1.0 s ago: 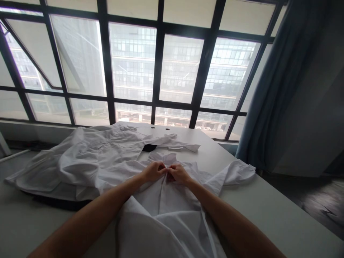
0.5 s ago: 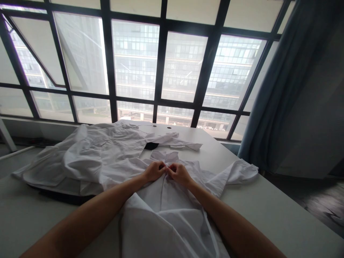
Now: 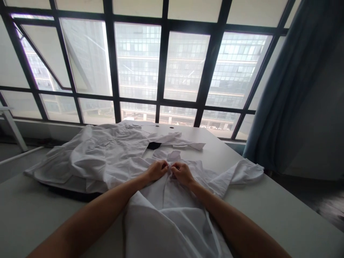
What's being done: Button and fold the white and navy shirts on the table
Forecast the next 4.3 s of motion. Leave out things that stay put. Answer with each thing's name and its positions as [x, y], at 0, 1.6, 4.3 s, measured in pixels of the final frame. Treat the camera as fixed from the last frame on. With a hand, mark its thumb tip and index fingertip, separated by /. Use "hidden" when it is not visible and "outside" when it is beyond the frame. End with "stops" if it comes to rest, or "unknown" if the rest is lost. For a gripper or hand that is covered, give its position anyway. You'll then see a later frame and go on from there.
white button-up shirt: [171, 203] [169, 205] [103, 150]
left hand: [167, 167]/[168, 168] [169, 174]/[167, 177] [132, 167]/[131, 158]
right hand: [172, 168]/[170, 170] [169, 174]/[172, 177] [169, 134]/[173, 130]

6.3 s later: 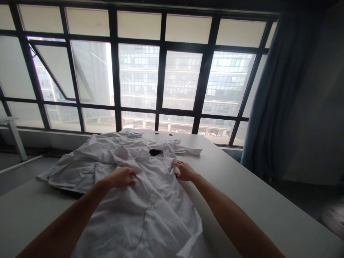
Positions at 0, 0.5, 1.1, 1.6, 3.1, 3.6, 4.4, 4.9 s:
white button-up shirt: [148, 204] [150, 209] [160, 209] [168, 210] [171, 211] [173, 209] [173, 212] [173, 212]
left hand: [134, 184]/[136, 178] [133, 196]/[140, 179] [145, 201]/[152, 188] [146, 246]/[155, 203] unknown
right hand: [175, 175]/[170, 165] [198, 174]/[194, 172] [185, 208]/[185, 204] [224, 246]/[223, 234] [171, 180]/[174, 182] [173, 178]/[173, 181] stops

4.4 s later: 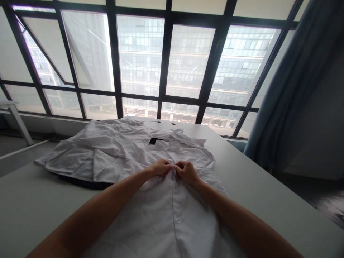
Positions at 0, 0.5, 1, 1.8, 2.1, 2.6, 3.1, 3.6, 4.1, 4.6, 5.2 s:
white button-up shirt: [174, 201] [174, 201] [173, 201] [173, 200] [174, 200] [173, 202] [173, 201] [173, 197] [172, 191] [172, 186] [171, 188]
left hand: [177, 168]/[169, 171] [176, 167]/[169, 171] [176, 168]/[170, 171] [174, 165]/[170, 171] [172, 167]/[169, 171] [174, 166]/[170, 170] [171, 167]/[169, 163] [172, 170]/[170, 162] [171, 164]/[168, 163] [170, 159]/[168, 160] [173, 153]/[172, 157]
right hand: [175, 167]/[173, 169] [174, 167]/[173, 170] [175, 167]/[174, 169] [173, 167]/[172, 169] [173, 167]/[172, 169] [175, 167]/[174, 170] [175, 167]/[173, 167] [171, 160]/[174, 165] [171, 158]/[173, 161] [174, 156]/[174, 161] [175, 154]/[173, 159]

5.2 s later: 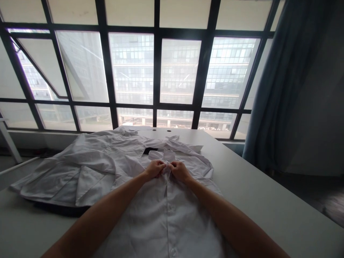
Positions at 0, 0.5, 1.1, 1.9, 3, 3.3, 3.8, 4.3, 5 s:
white button-up shirt: [167, 206] [168, 212] [169, 212] [169, 213] [169, 214] [169, 213] [169, 214] [169, 214] [167, 193]
left hand: [168, 165]/[166, 168] [169, 166]/[166, 171] [168, 165]/[166, 170] [167, 166]/[166, 170] [168, 167]/[165, 171] [166, 167]/[165, 171] [168, 167]/[166, 171] [164, 170]/[163, 165] [152, 157]/[155, 149]
right hand: [169, 165]/[168, 170] [168, 166]/[166, 167] [167, 167]/[165, 168] [169, 166]/[166, 167] [166, 169]/[166, 170] [167, 168]/[167, 170] [169, 167]/[167, 169] [171, 168]/[170, 166] [172, 160]/[168, 151]

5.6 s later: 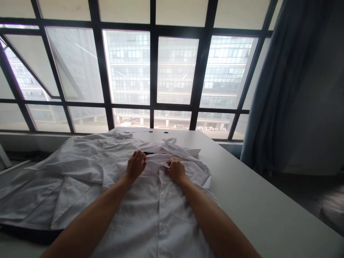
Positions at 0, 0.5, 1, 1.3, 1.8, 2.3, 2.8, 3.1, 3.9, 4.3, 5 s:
left hand: [143, 161]/[146, 161] [147, 164]/[147, 164] [146, 166]/[149, 165] [146, 159]/[147, 159] [148, 159]/[146, 159] [146, 158]/[147, 156] [147, 159]/[148, 157] [148, 159]/[148, 158] [148, 159]/[148, 156] [151, 164]/[159, 159] [152, 165]/[156, 166]
right hand: [168, 166]/[169, 165] [156, 167]/[160, 163] [156, 167]/[157, 166] [156, 169]/[157, 170] [157, 167]/[156, 168] [158, 167]/[157, 168] [159, 168]/[157, 169] [159, 168]/[157, 169] [158, 168]/[157, 169] [158, 165]/[157, 166] [170, 164]/[166, 164]

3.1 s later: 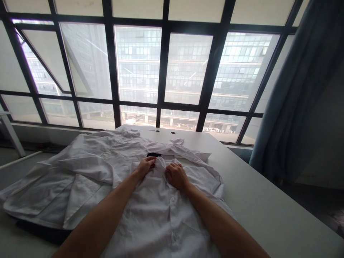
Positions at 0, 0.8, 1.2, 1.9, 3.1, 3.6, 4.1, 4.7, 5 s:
white button-up shirt: [171, 208] [170, 209] [171, 208] [171, 212] [171, 215] stops
left hand: [157, 160]/[157, 159] [157, 160]/[157, 158] [160, 166]/[169, 161] [161, 168]/[165, 168] [168, 167]/[171, 163] [167, 168]/[170, 168] stops
right hand: [168, 171]/[166, 171] [167, 171]/[166, 171] [168, 167]/[167, 169] [179, 168]/[175, 167] [170, 162]/[172, 163] [180, 164]/[176, 165] [182, 165]/[178, 166] stops

